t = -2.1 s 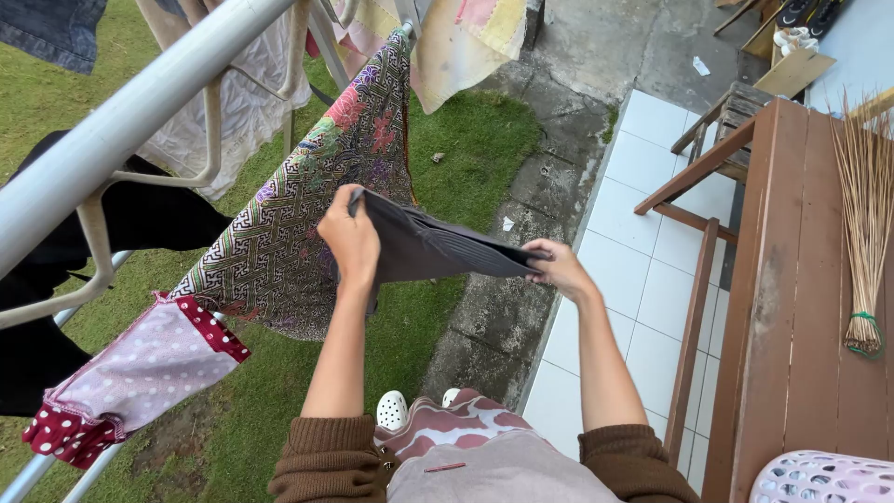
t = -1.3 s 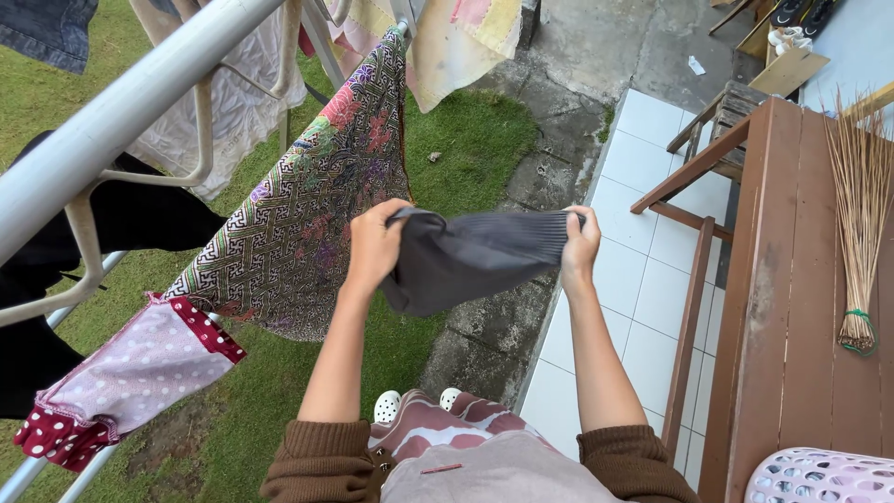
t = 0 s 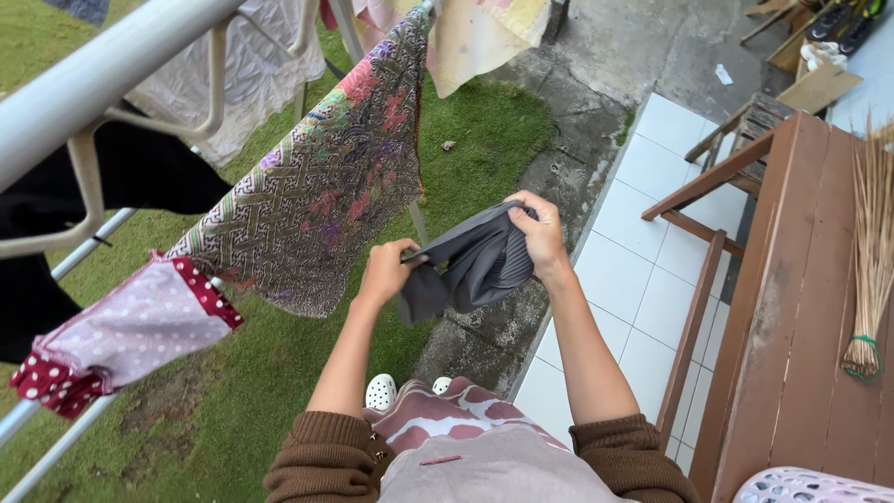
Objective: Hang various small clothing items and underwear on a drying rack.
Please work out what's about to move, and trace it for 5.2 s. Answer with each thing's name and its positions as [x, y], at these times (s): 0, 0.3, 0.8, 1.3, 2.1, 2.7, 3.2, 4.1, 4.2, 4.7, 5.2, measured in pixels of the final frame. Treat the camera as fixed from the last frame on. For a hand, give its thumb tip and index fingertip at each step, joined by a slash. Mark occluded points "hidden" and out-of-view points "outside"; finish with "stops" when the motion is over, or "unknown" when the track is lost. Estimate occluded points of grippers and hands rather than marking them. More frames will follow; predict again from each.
gray ribbed fabric garment: [472, 263] [476, 254] [468, 261] [456, 282] [354, 344] outside outside outside outside outside outside
left hand: [426, 258]/[418, 251] [370, 245]/[372, 232] [382, 237]/[381, 249] [423, 298]/[398, 262] [312, 345]/[301, 328] outside/[37, 483] outside outside outside outside outside
right hand: [508, 205]/[502, 208] [517, 199]/[511, 212] [511, 206]/[506, 221] [465, 224]/[469, 239] [319, 310]/[332, 311] [174, 478]/[190, 473] outside outside outside outside outside

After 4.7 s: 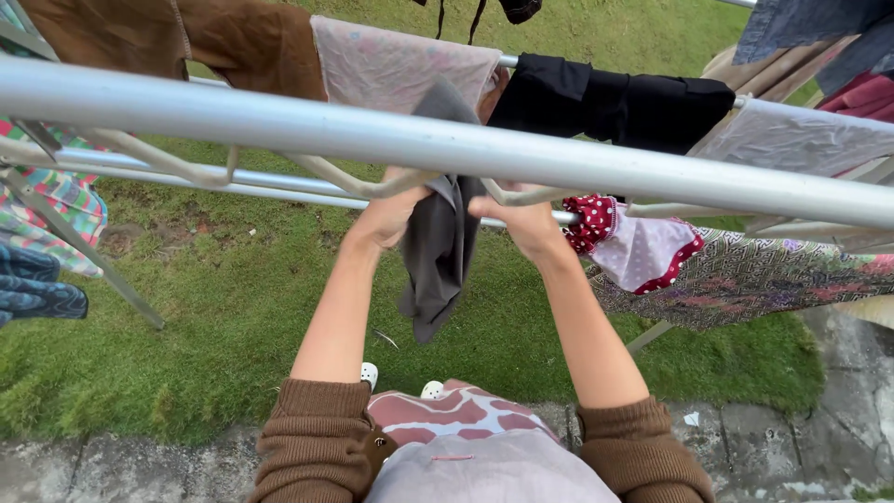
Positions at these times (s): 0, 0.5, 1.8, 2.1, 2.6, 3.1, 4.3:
gray ribbed fabric garment: [439, 231] [403, 138] [439, 184] [445, 185] [422, 258] [426, 239] [387, 246]
left hand: [441, 179]/[443, 164] [374, 129]/[401, 121] [416, 174]/[433, 138] [377, 164]/[394, 134] [237, 136]/[237, 143] [215, 127]/[210, 136] [111, 139]/[110, 135]
right hand: [470, 208]/[477, 176] [393, 276]/[420, 235] [447, 219]/[463, 170] [538, 169]/[529, 154] [590, 230]/[578, 232] [493, 283]/[481, 278] [568, 248]/[571, 237]

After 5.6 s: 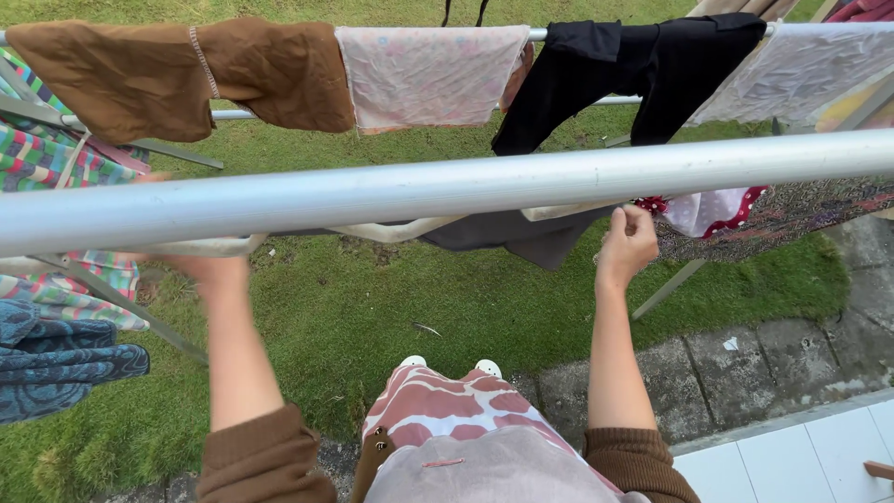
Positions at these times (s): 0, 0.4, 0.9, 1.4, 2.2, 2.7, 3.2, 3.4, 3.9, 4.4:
gray ribbed fabric garment: [482, 233] [513, 238] [541, 227] [437, 239] [829, 444] stops
left hand: [179, 195]/[169, 179] [490, 206]/[492, 195] [509, 211]/[512, 203] [516, 223]/[527, 207] [683, 338]/[689, 337] outside outside outside outside outside
right hand: [622, 211]/[612, 214] [616, 191]/[617, 188] [621, 200]/[618, 199] [613, 204]/[612, 210] [764, 401]/[776, 396] outside outside outside outside outside

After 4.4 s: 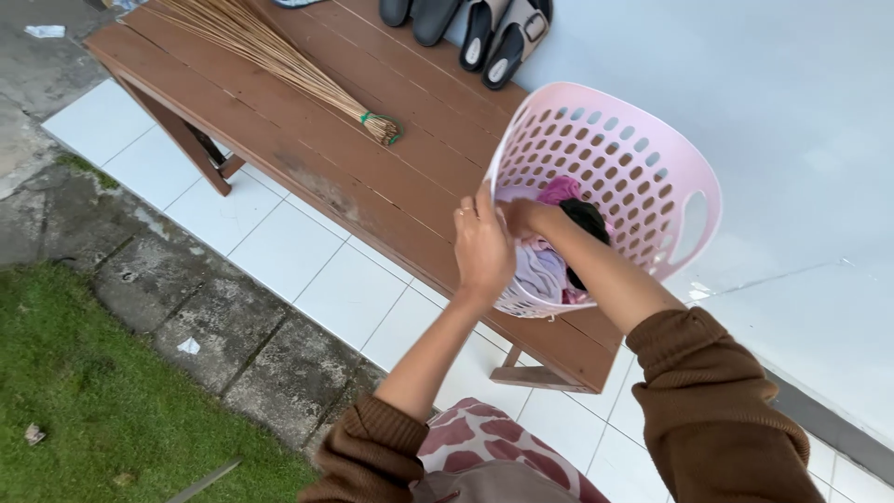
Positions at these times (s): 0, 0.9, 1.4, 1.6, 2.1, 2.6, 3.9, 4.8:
small pink tank top: [514, 198] [550, 177] [492, 189] [432, 226] [276, 479] outside outside outside
left hand: [498, 213]/[484, 179] [493, 205]/[482, 179] [494, 254]/[492, 226] [388, 267]/[373, 226] outside outside/[275, 479] outside outside
right hand: [518, 241]/[502, 206] [566, 169]/[561, 146] [556, 167]/[521, 137] [502, 173]/[461, 153] [312, 350]/[301, 327] [257, 488]/[247, 486] [257, 493]/outside [291, 407]/[275, 421]

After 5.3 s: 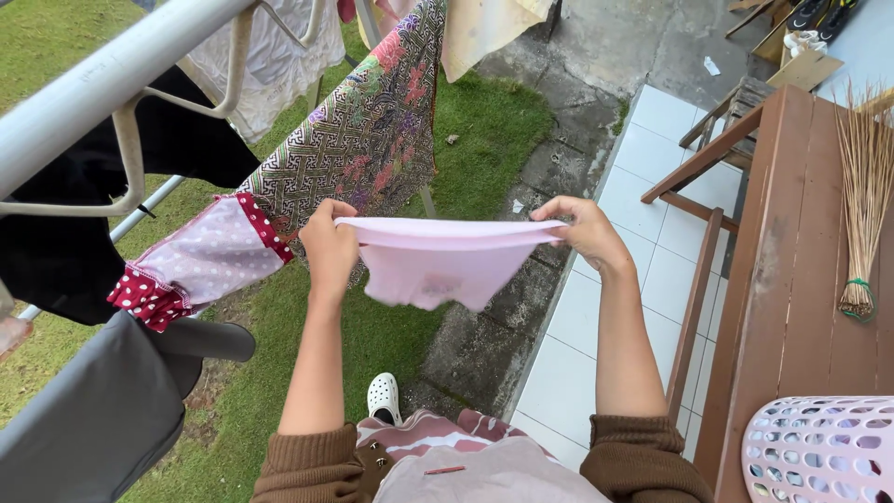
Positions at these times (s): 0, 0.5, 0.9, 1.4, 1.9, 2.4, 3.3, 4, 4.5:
small pink tank top: [444, 258] [415, 219] [340, 181] [191, 75] outside outside outside outside outside
left hand: [339, 227]/[349, 212] [320, 216]/[321, 205] [254, 171]/[260, 145] [144, 118]/[102, 64] outside outside outside outside outside
right hand: [540, 229]/[536, 223] [495, 180]/[502, 176] [427, 121]/[418, 113] [251, 70]/outside outside outside outside outside outside

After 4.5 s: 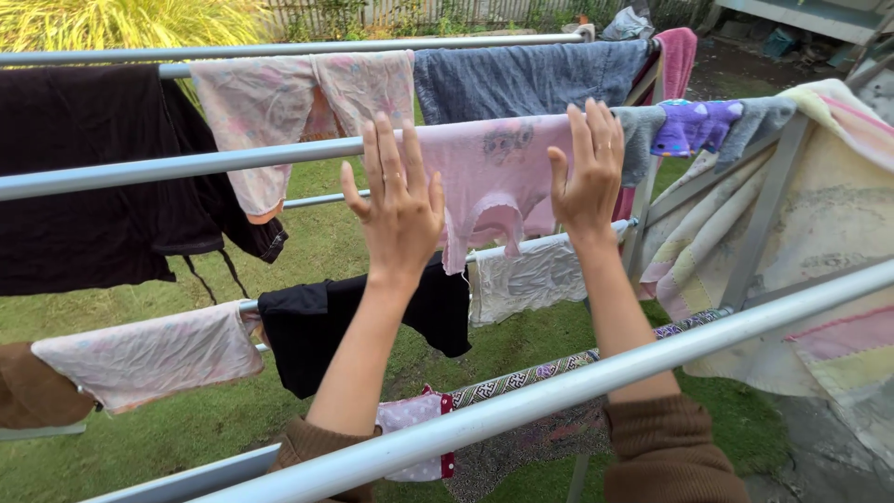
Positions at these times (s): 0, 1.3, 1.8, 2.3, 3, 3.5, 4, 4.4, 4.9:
left hand: [436, 174]/[405, 124] outside unknown
right hand: [547, 146]/[573, 108] outside unknown

